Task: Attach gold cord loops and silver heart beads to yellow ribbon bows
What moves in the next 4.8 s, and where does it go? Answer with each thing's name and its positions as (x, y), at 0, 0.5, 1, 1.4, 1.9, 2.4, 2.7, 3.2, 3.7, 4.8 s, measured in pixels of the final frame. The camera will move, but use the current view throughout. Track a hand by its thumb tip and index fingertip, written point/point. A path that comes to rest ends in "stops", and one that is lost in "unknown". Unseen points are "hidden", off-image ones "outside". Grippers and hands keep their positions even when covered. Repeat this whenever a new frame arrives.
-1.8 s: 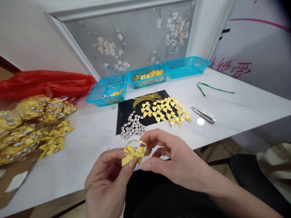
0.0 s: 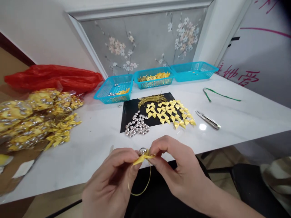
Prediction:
yellow bow with gold loop and silver bead: (144, 157) (137, 167) (127, 181) (112, 193) (100, 201) (2, 177) (28, 161) (33, 153) stops
left hand: (135, 163)/(137, 163) (126, 176)/(136, 177) unknown
right hand: (152, 157)/(151, 161) (153, 160)/(147, 163) (147, 165)/(136, 173) (137, 173)/(132, 178) (129, 178)/(118, 181) (146, 158)/(132, 157) (156, 151)/(145, 146) (183, 130)/(175, 125) (165, 158)/(165, 163) (155, 148)/(151, 153)

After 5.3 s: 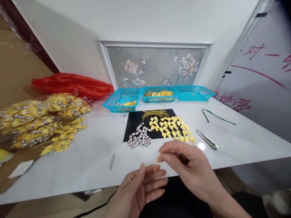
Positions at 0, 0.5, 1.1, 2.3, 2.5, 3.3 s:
thin gold cord: (165, 165) (167, 163) hidden (142, 161) (140, 163) (137, 175)
left hand: (148, 164)/(158, 167) (147, 166)/(145, 182) (144, 158)/(146, 155) (133, 162)/(135, 167) (134, 164)/(134, 170) (135, 172)/(124, 178)
right hand: (164, 154)/(159, 156) (170, 152)/(165, 153) (215, 156)/(205, 157) (228, 150)/(228, 153) (224, 147)/(220, 148) (210, 148)/(208, 149)

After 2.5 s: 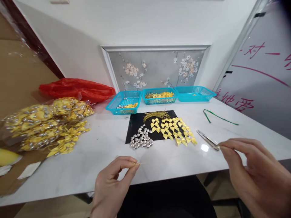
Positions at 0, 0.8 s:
thin gold cord: (141, 163) (140, 175)
left hand: (136, 165)/(136, 171) (137, 173)/(127, 178)
right hand: (224, 147)/(220, 149) (211, 148)/(209, 150)

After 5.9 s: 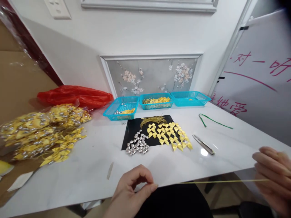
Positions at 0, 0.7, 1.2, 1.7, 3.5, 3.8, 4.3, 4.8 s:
yellow ribbon bow: (177, 146) (177, 146) (177, 146) (177, 146) (140, 181) (145, 182) (156, 189) (160, 190)
thin gold cord: (209, 182) (219, 147) hidden hidden hidden hidden hidden hidden
left hand: (153, 181)/(151, 185) (176, 144)/(177, 147) (174, 140)/(174, 147) (177, 140)/(176, 144) (145, 178)/(142, 169) (149, 172)/(143, 168) (155, 177)/(152, 184) unknown

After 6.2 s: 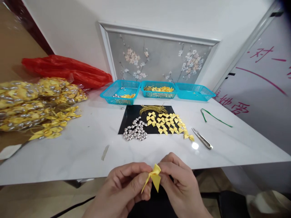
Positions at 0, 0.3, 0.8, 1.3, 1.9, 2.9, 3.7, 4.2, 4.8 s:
yellow ribbon bow: (154, 175) (153, 175) (153, 175) (153, 175) (153, 176) (152, 163) (130, 147) (143, 149) (144, 147)
left hand: (153, 173)/(153, 173) (152, 173)/(153, 173) (151, 173)/(151, 172) (152, 172)/(152, 172) (153, 174)/(153, 173) (147, 166)/(153, 164) (126, 147)/(128, 144) (140, 145)/(143, 145) (144, 136)/(143, 136)
right hand: (158, 169)/(150, 177) (158, 171)/(149, 180) (155, 172)/(147, 179) (156, 173)/(146, 175) (154, 173)/(148, 177) (152, 174)/(145, 183) (196, 157)/(194, 164) (159, 148)/(157, 147) (165, 148)/(161, 153)

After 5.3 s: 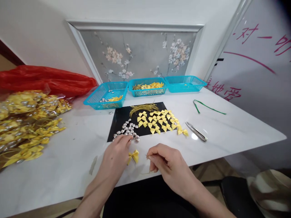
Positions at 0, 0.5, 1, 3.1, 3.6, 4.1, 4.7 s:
yellow ribbon bow: (133, 156) (133, 156) (133, 156) (133, 161) (132, 168) (133, 168) (130, 174)
thin gold cord: (148, 173) hidden hidden (158, 182) (140, 190) (139, 192) (136, 184)
silver heart bead: hidden (131, 170) (138, 170) (130, 164) (137, 195) (144, 210) (140, 191)
left hand: (133, 141)/(135, 140) (130, 169)/(129, 165) (139, 172)/(139, 167) (127, 155)/(128, 160) (127, 166)/(126, 163) (126, 168)/(124, 167) (124, 175)/(123, 169)
right hand: (152, 155)/(147, 163) (148, 161)/(139, 172) (147, 168)/(138, 173) unknown

